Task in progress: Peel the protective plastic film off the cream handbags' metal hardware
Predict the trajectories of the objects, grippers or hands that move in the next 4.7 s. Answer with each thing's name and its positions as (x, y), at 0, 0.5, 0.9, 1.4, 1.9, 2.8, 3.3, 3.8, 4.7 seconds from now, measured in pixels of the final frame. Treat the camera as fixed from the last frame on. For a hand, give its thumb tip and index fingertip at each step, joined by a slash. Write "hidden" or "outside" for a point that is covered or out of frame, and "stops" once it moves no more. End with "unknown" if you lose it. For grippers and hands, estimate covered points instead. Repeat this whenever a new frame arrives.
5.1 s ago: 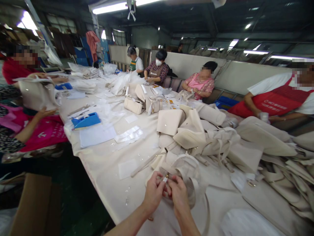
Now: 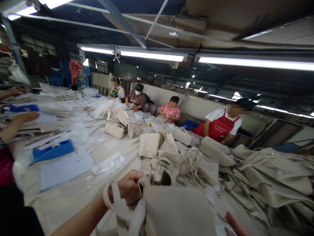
cream handbag with gold clasp: (174, 211) (161, 227) outside (153, 217) (161, 219) (157, 217) (165, 222) (164, 234) (149, 230)
left hand: (148, 193)/(150, 190) (157, 204)/(162, 204) (162, 205)/(161, 207) outside outside outside outside (163, 212)/(167, 196) outside

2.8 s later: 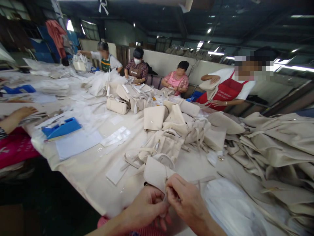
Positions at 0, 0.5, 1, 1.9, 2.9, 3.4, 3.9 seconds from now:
cream handbag with gold clasp: (162, 180) (169, 184) (169, 194) (155, 187) (160, 187) (165, 187) (167, 191)
left hand: (169, 211)/(168, 214) (166, 209)/(166, 212) (168, 177)/(172, 163) (155, 210)/(157, 206) (139, 220)/(141, 221) (185, 201)/(191, 205) (192, 198)/(192, 203)
right hand: (171, 185)/(168, 193) (214, 207)/(215, 208) unknown

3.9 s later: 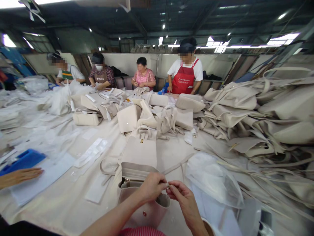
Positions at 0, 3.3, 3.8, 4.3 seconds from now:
cream handbag with gold clasp: (142, 190) (133, 186) (125, 191) (112, 193)
left hand: (165, 186)/(167, 190) (175, 197)/(177, 201) (158, 195)/(158, 196) (129, 155)/(133, 155)

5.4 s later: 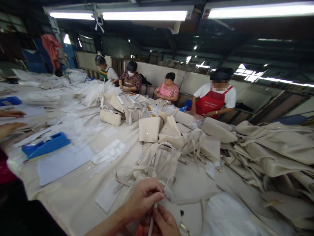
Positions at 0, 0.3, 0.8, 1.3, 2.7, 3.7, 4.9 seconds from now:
cream handbag with gold clasp: (150, 213) (151, 227) (149, 235) (149, 232) (151, 231) (150, 227) (155, 220)
left hand: (161, 195)/(162, 199) (153, 204)/(151, 192) (150, 214)/(149, 211) (153, 209)/(148, 211) (153, 217)/(155, 220) (152, 209)/(155, 208) (170, 198)/(164, 199)
right hand: (154, 206)/(147, 213) (150, 212)/(146, 210) (153, 210)/(154, 202) (155, 211)/(158, 210) (155, 214)/(155, 217) (156, 215)/(156, 214) outside

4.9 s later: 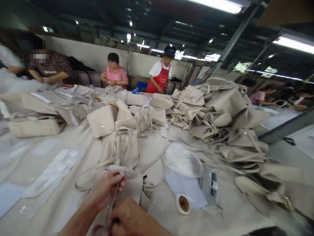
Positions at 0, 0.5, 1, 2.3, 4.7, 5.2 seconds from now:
cream handbag with gold clasp: (120, 200) (125, 190) (126, 198) (109, 207) (106, 205) (106, 195)
white tissue wrapping sheet: hidden hidden hidden (138, 213) (125, 194) (131, 194)
left hand: (126, 175)/(124, 179) (127, 157)/(123, 163) (126, 187)/(124, 178) (130, 200)/(129, 200) unknown
right hand: (114, 229)/(112, 233) (180, 201)/(179, 198) (193, 195)/(189, 191) (146, 198)/(147, 184) (126, 181)/(129, 177) (133, 180)/(134, 176)

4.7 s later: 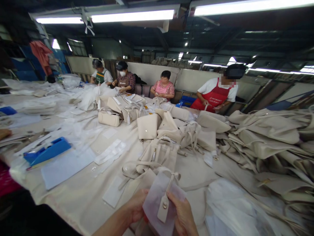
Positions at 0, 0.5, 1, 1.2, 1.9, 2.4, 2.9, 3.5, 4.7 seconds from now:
cream handbag with gold clasp: (146, 200) (148, 191) (151, 193) (153, 200) (150, 195) (150, 198) (151, 198) (153, 199) (153, 196)
white tissue wrapping sheet: (163, 202) (170, 207) (176, 205) (177, 205) (176, 206) (174, 199) (174, 202) (177, 201) (176, 198)
right hand: (168, 190)/(168, 187) (174, 193)/(172, 189) unknown

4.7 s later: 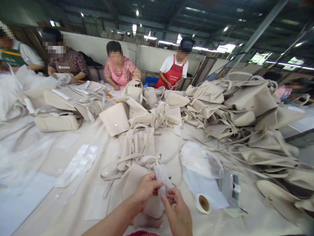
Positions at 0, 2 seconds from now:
cream handbag with gold clasp: (142, 193) (136, 198)
white tissue wrapping sheet: (163, 182) (151, 198)
right hand: (164, 194)/(166, 194) (150, 172)/(157, 180)

